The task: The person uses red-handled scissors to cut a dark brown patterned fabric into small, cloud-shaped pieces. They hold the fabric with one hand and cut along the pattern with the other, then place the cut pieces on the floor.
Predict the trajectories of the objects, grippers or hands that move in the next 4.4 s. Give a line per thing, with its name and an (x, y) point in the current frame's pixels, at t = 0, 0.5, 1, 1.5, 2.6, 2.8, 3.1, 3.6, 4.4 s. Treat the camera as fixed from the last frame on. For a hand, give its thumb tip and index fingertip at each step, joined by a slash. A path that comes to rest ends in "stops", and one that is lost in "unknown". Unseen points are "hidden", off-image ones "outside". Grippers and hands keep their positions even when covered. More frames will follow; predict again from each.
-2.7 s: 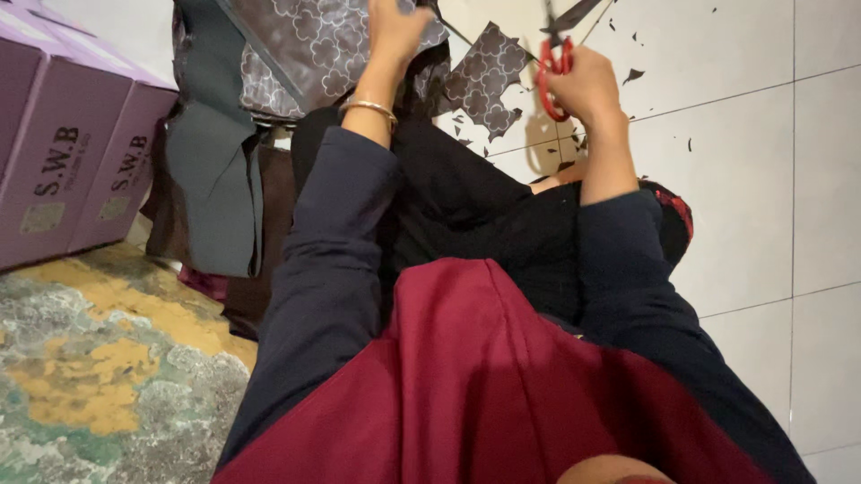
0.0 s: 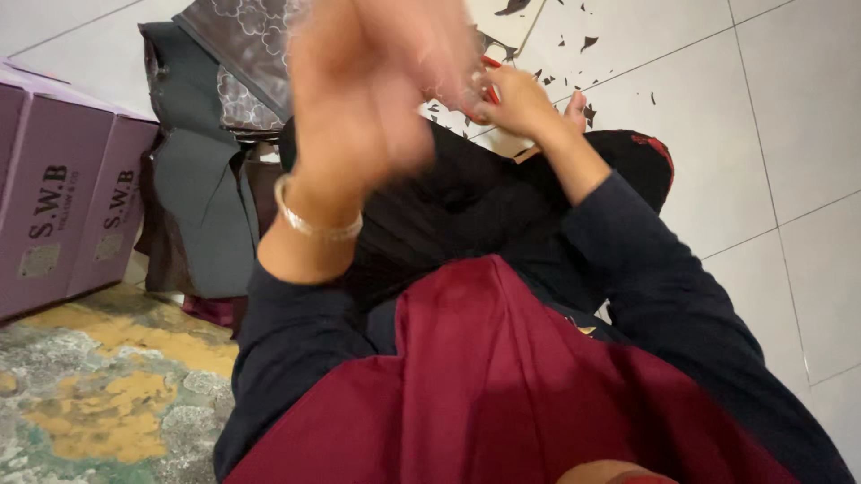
red-handled scissors: (487, 70) (469, 68) (474, 65) (585, 12) (568, 9) (556, 15) (562, 13) (544, 25) (512, 35)
small brown patterned fabric piece: (451, 59) (451, 59) (451, 59) (468, 60) outside outside outside (442, 0) (444, 19)
left hand: (458, 180)/(467, 180) (490, 172)/(507, 140) (434, 91)/(422, 56) (448, 66)/(449, 43) (468, 15)/(474, 25) (477, 27)/(486, 36) (464, 11)/(473, 16) outside/(415, 8) outside/(433, 7)
right hand: (472, 114)/(474, 85) (468, 98)/(489, 79) (474, 86)/(491, 85) outside outside outside (530, 0)/outside (522, 48)/(545, 42) (492, 40)/(505, 52)

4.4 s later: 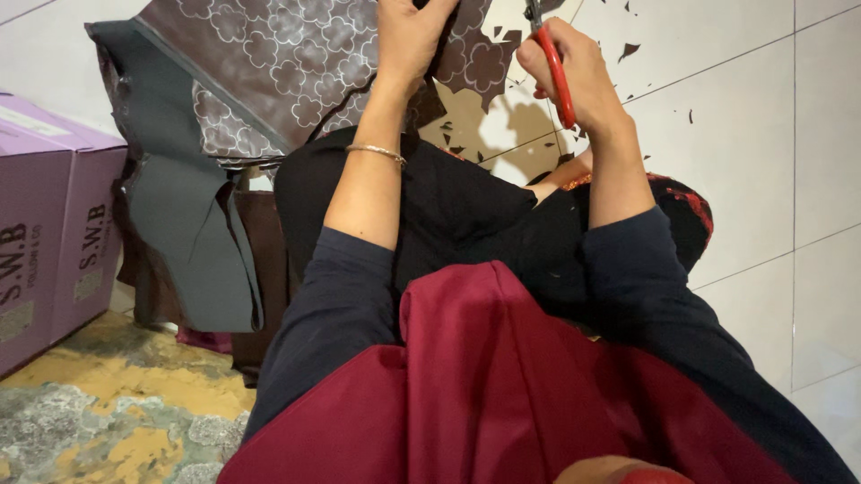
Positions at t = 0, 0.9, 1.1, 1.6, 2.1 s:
red-handled scissors: (542, 40) (532, 39) (531, 39) (554, 31) (580, 44)
small brown patterned fabric piece: (471, 47) (474, 45) (475, 45) (470, 43) (492, 67)
left hand: outside outside outside outside (449, 20)/(462, 18)
right hand: (519, 49)/(530, 56) (515, 42)/(522, 62) (515, 40)/(524, 66) (535, 24)/(530, 53) (549, 22)/(549, 34)

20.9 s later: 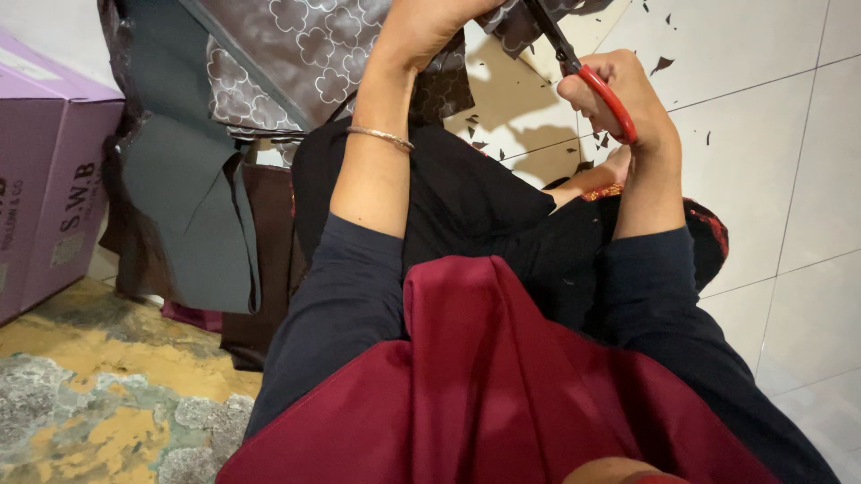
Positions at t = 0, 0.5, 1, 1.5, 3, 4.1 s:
small brown patterned fabric piece: (535, 16) (539, 21) (545, 23) (550, 29) (540, 27) (534, 27)
left hand: outside (505, 9)/(501, 17) (506, 15)/(500, 21) (502, 31)/(489, 22) (497, 32)/(475, 18) (496, 43)/(487, 35)
right hand: (559, 85)/(581, 106) (556, 86)/(574, 111) (558, 91)/(570, 114) (551, 95)/(573, 117) stops

